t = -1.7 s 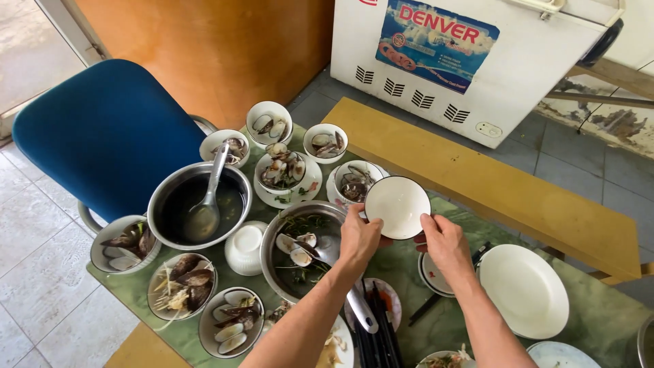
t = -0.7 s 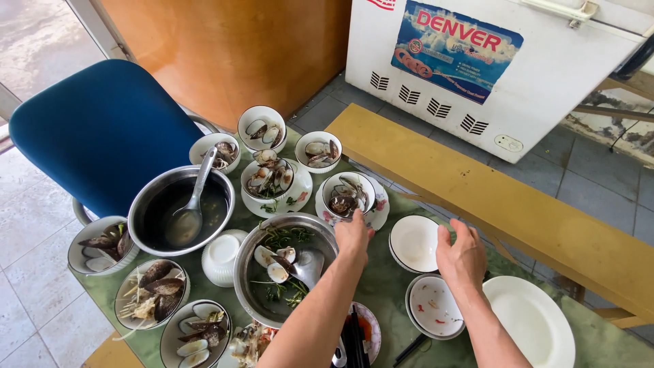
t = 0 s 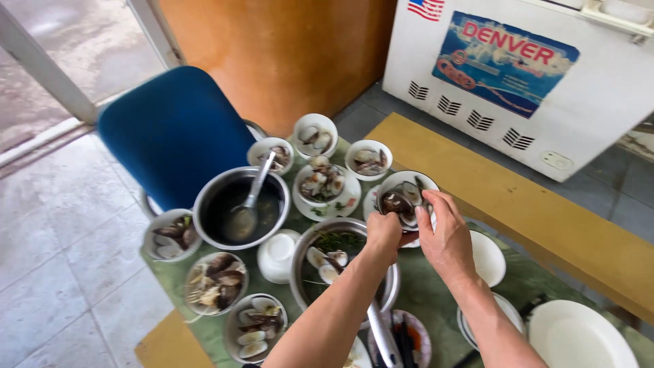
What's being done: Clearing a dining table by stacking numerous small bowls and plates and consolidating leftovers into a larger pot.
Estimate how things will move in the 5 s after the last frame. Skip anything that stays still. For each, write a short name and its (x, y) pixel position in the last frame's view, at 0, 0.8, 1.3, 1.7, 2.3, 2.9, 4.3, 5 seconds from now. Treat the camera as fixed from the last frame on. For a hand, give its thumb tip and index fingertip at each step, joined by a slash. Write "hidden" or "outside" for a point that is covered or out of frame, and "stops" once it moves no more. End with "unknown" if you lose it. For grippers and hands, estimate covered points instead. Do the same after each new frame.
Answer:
white black-rimmed bowl: (406, 201) (324, 232) (334, 228) (327, 210) (467, 237) (474, 257) stops
pink floral plate: (383, 206) (383, 206) (383, 206) (383, 206) (383, 206) (383, 206) (406, 205) (342, 219)
clam shells: (403, 202) (322, 240) (323, 266) (323, 288) stops
leftover green herbs: hidden (405, 205) (405, 205) (405, 205) (405, 205) (405, 205) (422, 201) (352, 255)
left hand: (394, 216)/(391, 220) (307, 245)/(305, 239) (309, 246)/(312, 219) (302, 228)/(302, 191) (443, 251)/(441, 236) (448, 251)/(431, 259) (387, 233)/(393, 235) (306, 236)/(313, 243)
right hand: (421, 208)/(424, 194) (308, 261)/(318, 235) (309, 286)/(324, 276) (319, 284)/(320, 277) (492, 250)/(496, 260) (491, 267)/(498, 279) (443, 225)/(450, 203) (364, 228)/(354, 220)

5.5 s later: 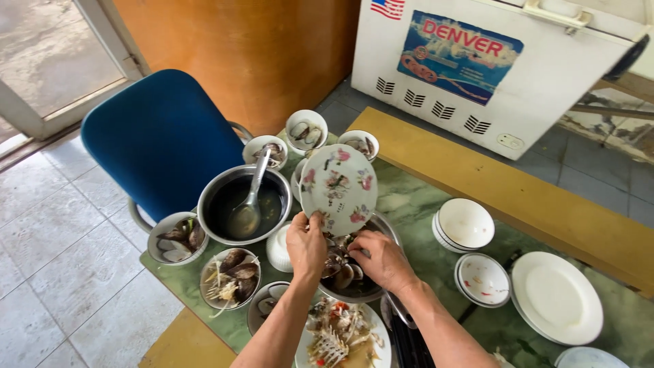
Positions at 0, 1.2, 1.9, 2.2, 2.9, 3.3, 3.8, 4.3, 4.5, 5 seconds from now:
pink floral plate: (338, 190) (552, 302) (551, 299) (561, 295) stops
white oval plate: (342, 336) (342, 336) (342, 336) (342, 336) (342, 336) (342, 336) (342, 336) (350, 345) (352, 343) (360, 350)
fish bones and scraps: (336, 332) (336, 332) (336, 332) (336, 332) (336, 332) (336, 332) (336, 332) (349, 338) (350, 336) (357, 336)
left hand: (316, 215)/(321, 220) (534, 312)/(531, 318) (523, 316)/(516, 336) (495, 279)/(486, 288) (384, 272)/(383, 287) (370, 283)/(371, 299) (365, 310)/(369, 308) (348, 311)/(349, 299) (351, 310)/(350, 297) (345, 309)/(351, 299)
right hand: (348, 252)/(350, 251) (600, 318)/(606, 318) (603, 307)/(609, 305) (558, 260)/(561, 247) (390, 313)/(397, 327) (391, 329)/(388, 334) (391, 350)/(394, 351) (390, 350)/(396, 339) (388, 347)/(394, 337) (403, 352)/(413, 347)

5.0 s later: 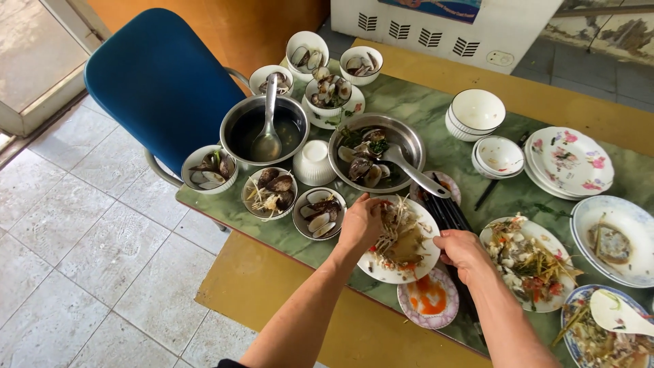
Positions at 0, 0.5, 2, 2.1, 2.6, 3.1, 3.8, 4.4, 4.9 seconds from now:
white oval plate: (398, 239) (401, 240) (342, 140) (336, 128) (343, 139) (355, 132) (535, 152) (573, 167) (571, 170)
fish bones and scraps: (392, 230) (393, 228) hidden (383, 153) stops
left hand: (378, 208)/(381, 202) (346, 186)/(352, 186) (319, 109)/(328, 117) (321, 96)/(326, 100) (314, 108)/(326, 115) (317, 113)/(326, 114) (496, 135)/(491, 129) (544, 157)/(528, 159) (555, 163)/(543, 171)
right hand: (434, 239)/(441, 237) (450, 241)/(449, 235) (362, 137)/(359, 131) (342, 129)/(335, 122) (366, 141)/(364, 134) (394, 141)/(392, 148) (579, 160)/(584, 160) (617, 181)/(620, 178) (617, 187)/(618, 180)

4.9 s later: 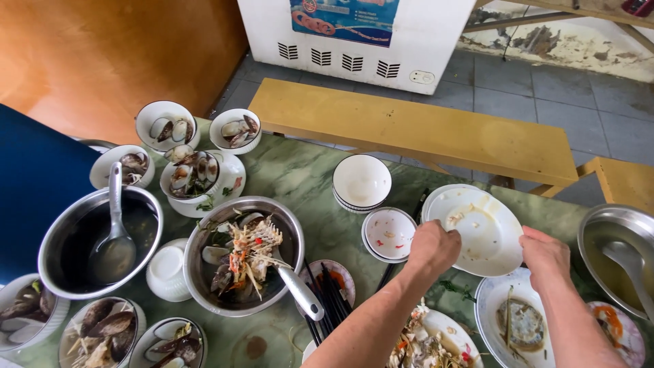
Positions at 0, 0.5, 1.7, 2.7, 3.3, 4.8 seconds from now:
white black-rimmed bowl: (169, 347) (169, 347) (176, 350) (197, 259) (219, 219) (365, 182)
white and brown clam shells: (174, 348) (174, 348) (182, 348) (201, 260) (220, 249) (235, 284)
left hand: (450, 233)/(444, 236) (414, 208)/(413, 196) (196, 264)/(207, 255) (176, 262)/(199, 234) (208, 236)/(204, 198) (349, 193)/(340, 183)
right hand: (522, 242)/(523, 231) (500, 188)/(506, 173) (214, 323)/(218, 306) (248, 246)/(249, 219) (210, 259)/(219, 234) (394, 194)/(393, 205)

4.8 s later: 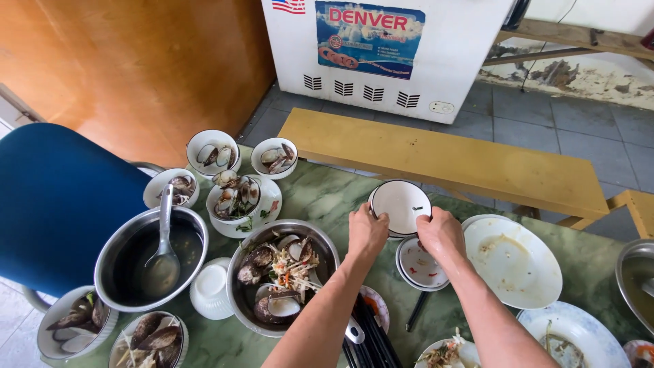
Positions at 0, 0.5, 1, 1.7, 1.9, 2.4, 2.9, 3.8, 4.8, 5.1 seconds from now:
white black-rimmed bowl: (149, 343) (149, 343) (149, 343) (163, 351) (172, 347) (180, 342) (237, 260) (265, 226) (250, 210) (279, 197)
clam shells with pale vegetable shreds: (151, 343) (151, 343) (151, 343) (166, 349) (175, 344) (181, 340) (237, 260) (269, 265) (267, 268) (281, 268)
left hand: (383, 218)/(373, 208) (386, 228)/(373, 215) (293, 242)/(295, 231) (161, 296)/(176, 283) (164, 299)/(173, 289) (166, 304)/(177, 297) (220, 249)/(239, 246) (250, 248)/(254, 206) (238, 228)/(222, 214) (262, 208)/(252, 203)
right hand: (429, 221)/(427, 231) (422, 217)/(435, 213) (339, 244)/(342, 249) (204, 328)/(197, 328) (205, 323)/(215, 310) (208, 338)/(205, 332) (273, 262)/(265, 242) (285, 251)/(274, 225) (294, 259)/(283, 233) (326, 244)/(309, 231)

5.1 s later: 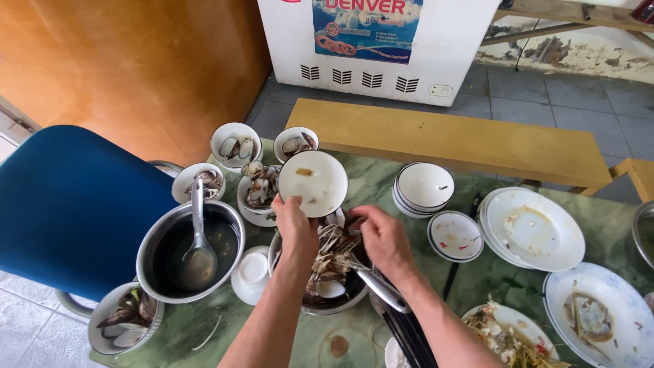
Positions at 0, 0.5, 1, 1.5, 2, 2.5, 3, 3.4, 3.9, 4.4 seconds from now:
white black-rimmed bowl: (313, 184) (422, 178) (423, 180) (428, 181) stops
white ribbed bowl: (253, 274) (253, 274) (253, 274) (253, 274) (253, 274) (248, 305) (227, 317) (225, 331) (243, 245) (358, 163)
left hand: (298, 196)/(284, 192) (396, 179)/(393, 178) (408, 190)/(396, 188) (266, 239)/(248, 233) (269, 266)/(248, 277) (255, 298)/(245, 294) (230, 323)/(222, 304) (225, 328)/(235, 306) (220, 215)/(250, 207) (348, 174)/(339, 164)
right hand: (366, 225)/(348, 214) (449, 191)/(445, 200) (447, 186)/(443, 193) (352, 208)/(352, 192) (264, 269)/(270, 247) (271, 294)/(274, 277) (252, 287)/(259, 278) (229, 307)/(242, 288) (262, 255)/(263, 239) (362, 193)/(358, 192)

